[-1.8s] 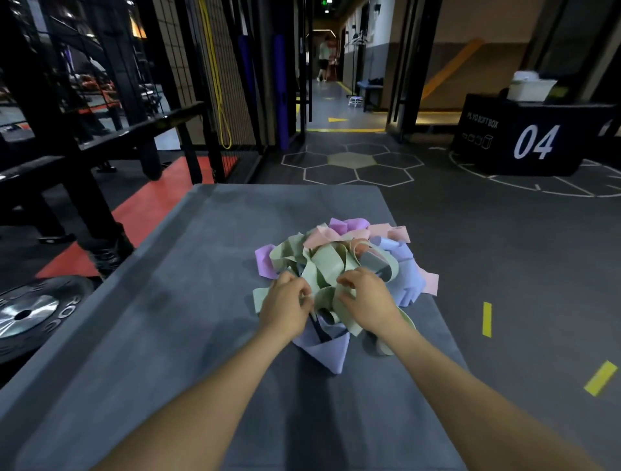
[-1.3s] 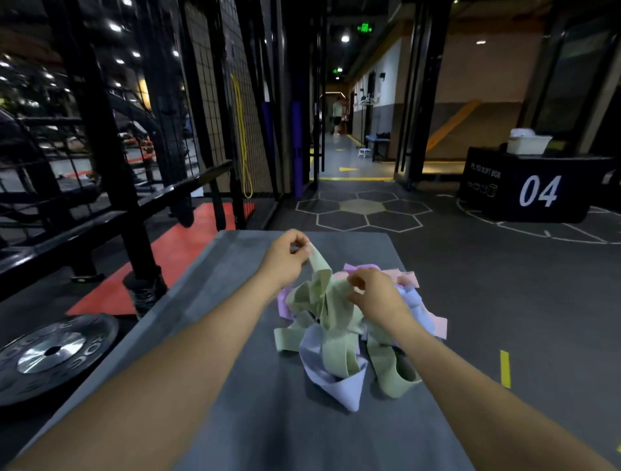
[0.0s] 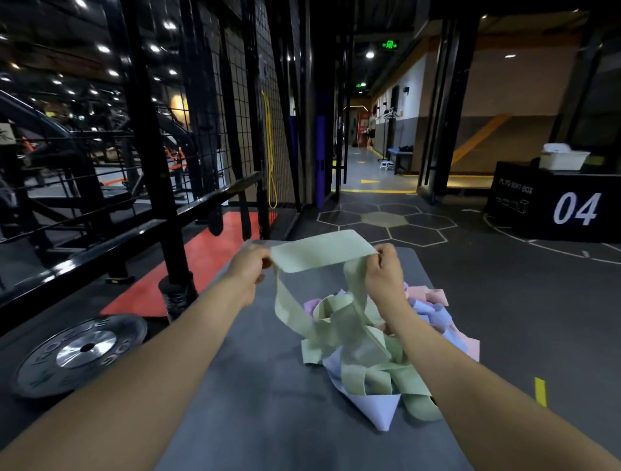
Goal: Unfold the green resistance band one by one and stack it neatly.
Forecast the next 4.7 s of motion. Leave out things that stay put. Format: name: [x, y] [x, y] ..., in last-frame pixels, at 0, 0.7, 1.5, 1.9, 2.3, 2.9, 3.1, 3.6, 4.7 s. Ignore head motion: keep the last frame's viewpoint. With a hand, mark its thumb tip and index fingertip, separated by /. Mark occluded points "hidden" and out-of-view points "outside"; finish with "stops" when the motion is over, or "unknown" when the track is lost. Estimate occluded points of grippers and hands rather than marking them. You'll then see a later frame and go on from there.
green resistance band: [318, 253] [295, 398] [275, 407] [271, 393] [289, 397] [280, 375] [267, 389] [277, 422] [265, 337]
green resistance band: hidden [317, 427] [307, 408] [301, 384] [339, 308] hidden hidden hidden hidden
left hand: [271, 253]/[273, 252] [266, 344]/[282, 342] [247, 366]/[267, 373] [244, 354]/[262, 365] [259, 333]/[279, 339] [255, 307]/[271, 308] [249, 300]/[258, 292] [249, 409]/[250, 392] [271, 356]/[271, 352]
right hand: [376, 253]/[371, 258] [359, 356]/[347, 364] [297, 385]/[306, 362] [295, 357]/[304, 359] [344, 279]/[351, 287] [268, 329]/[284, 334] [268, 335]/[268, 336] [277, 399]/[278, 390] [302, 311]/[303, 307]

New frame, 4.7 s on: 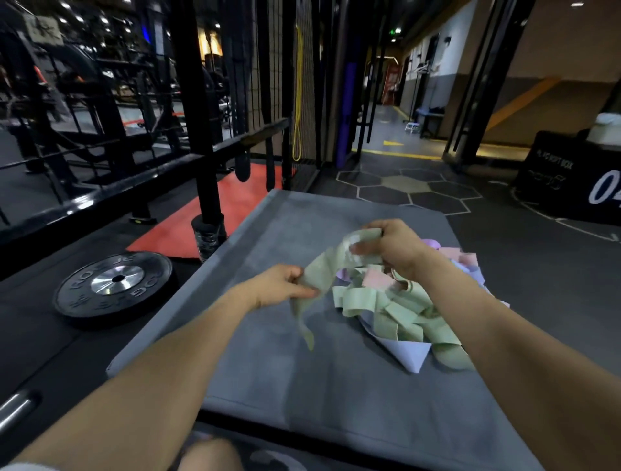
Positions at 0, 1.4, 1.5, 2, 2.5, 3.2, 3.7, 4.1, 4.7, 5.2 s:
green resistance band: [320, 272] [270, 335] [272, 337] [295, 346] stops
green resistance band: hidden hidden hidden hidden [384, 299] [425, 249] [390, 226] [358, 258] [314, 311] [275, 334]
left hand: [316, 294]/[315, 291] [203, 325]/[206, 310] [219, 323]/[221, 309] [272, 311]/[271, 296] [369, 311]/[368, 298] [401, 255]/[407, 250] [380, 206]/[381, 210] [357, 257]/[352, 256] [262, 318]/[248, 325] [208, 308]/[206, 309]
right hand: [354, 253]/[357, 249] [353, 337]/[352, 333] [354, 337]/[351, 326] [358, 321]/[350, 318] [403, 311]/[402, 314] [437, 225]/[422, 216] [450, 168]/[436, 162] [408, 220]/[400, 218] [401, 281]/[395, 287] [354, 333]/[351, 335]

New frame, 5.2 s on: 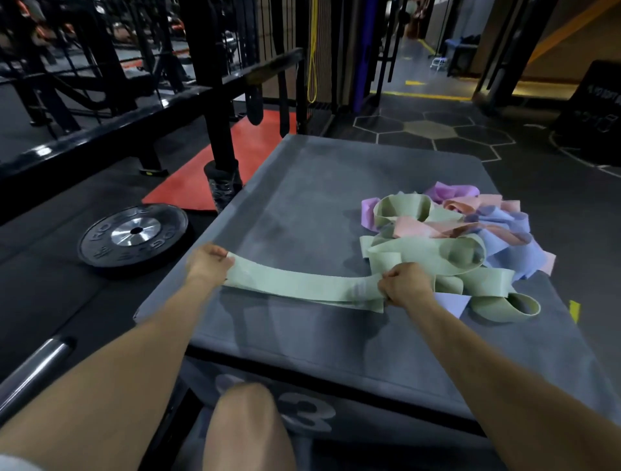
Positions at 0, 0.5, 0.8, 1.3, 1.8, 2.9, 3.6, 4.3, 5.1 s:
green resistance band: [427, 254] [427, 254] [427, 254] [427, 254] [427, 254] [447, 250] [459, 212] [380, 242] [408, 247]
left hand: [229, 257]/[227, 258] [230, 262]/[228, 260] [232, 264]/[231, 262] [231, 267]/[229, 264] [231, 266]/[232, 266] [443, 236]/[437, 225] [415, 208]/[417, 212] [393, 189]/[374, 205] [356, 189]/[347, 195]
right hand: [386, 283]/[382, 286] [384, 289]/[386, 290] [383, 289]/[384, 291] [383, 293]/[383, 294] [387, 294]/[384, 290] [488, 236]/[478, 241] [505, 160]/[509, 167] [433, 229]/[436, 225] [456, 244]/[480, 260]

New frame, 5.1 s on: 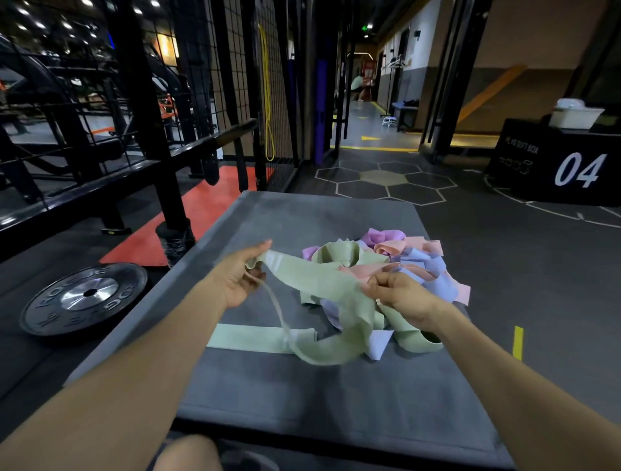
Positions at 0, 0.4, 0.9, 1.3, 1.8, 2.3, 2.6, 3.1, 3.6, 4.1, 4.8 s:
green resistance band: [325, 291] [323, 297] [309, 324] [278, 366] [275, 386] [271, 384] [265, 383] [274, 335] [224, 326] [230, 335] [232, 335]
left hand: [273, 245]/[264, 251] [261, 249]/[252, 259] [242, 308]/[239, 302] [208, 340]/[205, 344] [207, 360]/[199, 354] [191, 368]/[193, 364] [284, 345]/[281, 310] [280, 268]/[275, 263] [184, 306]/[173, 300] [164, 320]/[164, 318] [168, 334]/[167, 328]
right hand: [359, 286]/[375, 298] [363, 296]/[383, 305] [360, 327]/[393, 328] [350, 357]/[367, 360] [360, 387]/[365, 378] [361, 370]/[362, 370] [325, 323]/[327, 326] [277, 363]/[279, 343] [295, 332]/[306, 338] [304, 324]/[310, 323] [314, 329]/[318, 326]

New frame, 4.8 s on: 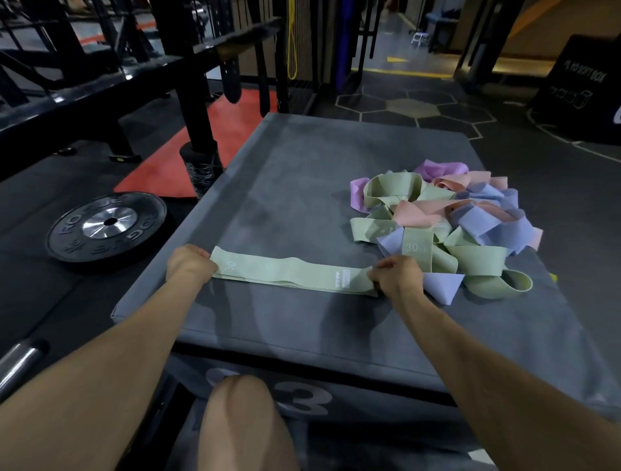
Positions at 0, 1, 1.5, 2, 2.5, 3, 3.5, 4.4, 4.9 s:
green resistance band: [293, 272] [462, 281] stops
green resistance band: [417, 248] [417, 248] [418, 246] [448, 221] [495, 164] [484, 146] [478, 166] [478, 226] [462, 238]
left hand: [212, 267]/[211, 261] [241, 252]/[244, 237] [384, 255]/[385, 244] [446, 204]/[440, 205] [502, 136]/[503, 127] [516, 63]/[527, 53] [519, 64]/[530, 61] [492, 133]/[486, 136] [447, 130]/[431, 156]
right hand: [373, 269]/[376, 266] [391, 266]/[389, 266] [435, 258]/[434, 263] [470, 195]/[470, 202] [543, 93]/[566, 92] [561, 64]/[578, 43] [527, 73]/[537, 90] [513, 147]/[508, 147] [471, 157]/[478, 171]

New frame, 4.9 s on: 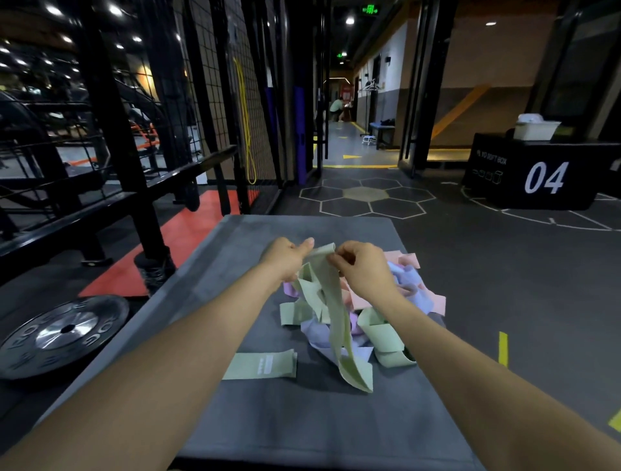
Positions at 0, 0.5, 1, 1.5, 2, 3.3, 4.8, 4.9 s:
green resistance band: [339, 316] [300, 342] [286, 340] [271, 339] [248, 350] [248, 314] [223, 362] [222, 363]
left hand: [312, 237]/[302, 256] [281, 290]/[283, 289] [248, 287]/[246, 287] [214, 302]/[212, 307] [176, 324]/[173, 331] [259, 300]/[260, 293] [141, 359]/[141, 357] [142, 360]/[142, 357]
right hand: [331, 254]/[335, 265] [323, 287]/[305, 286] [283, 334]/[291, 332] [296, 345]/[325, 350] [312, 359]/[315, 363] [257, 293]/[264, 287] [288, 352]/[290, 345] [287, 353]/[291, 345]

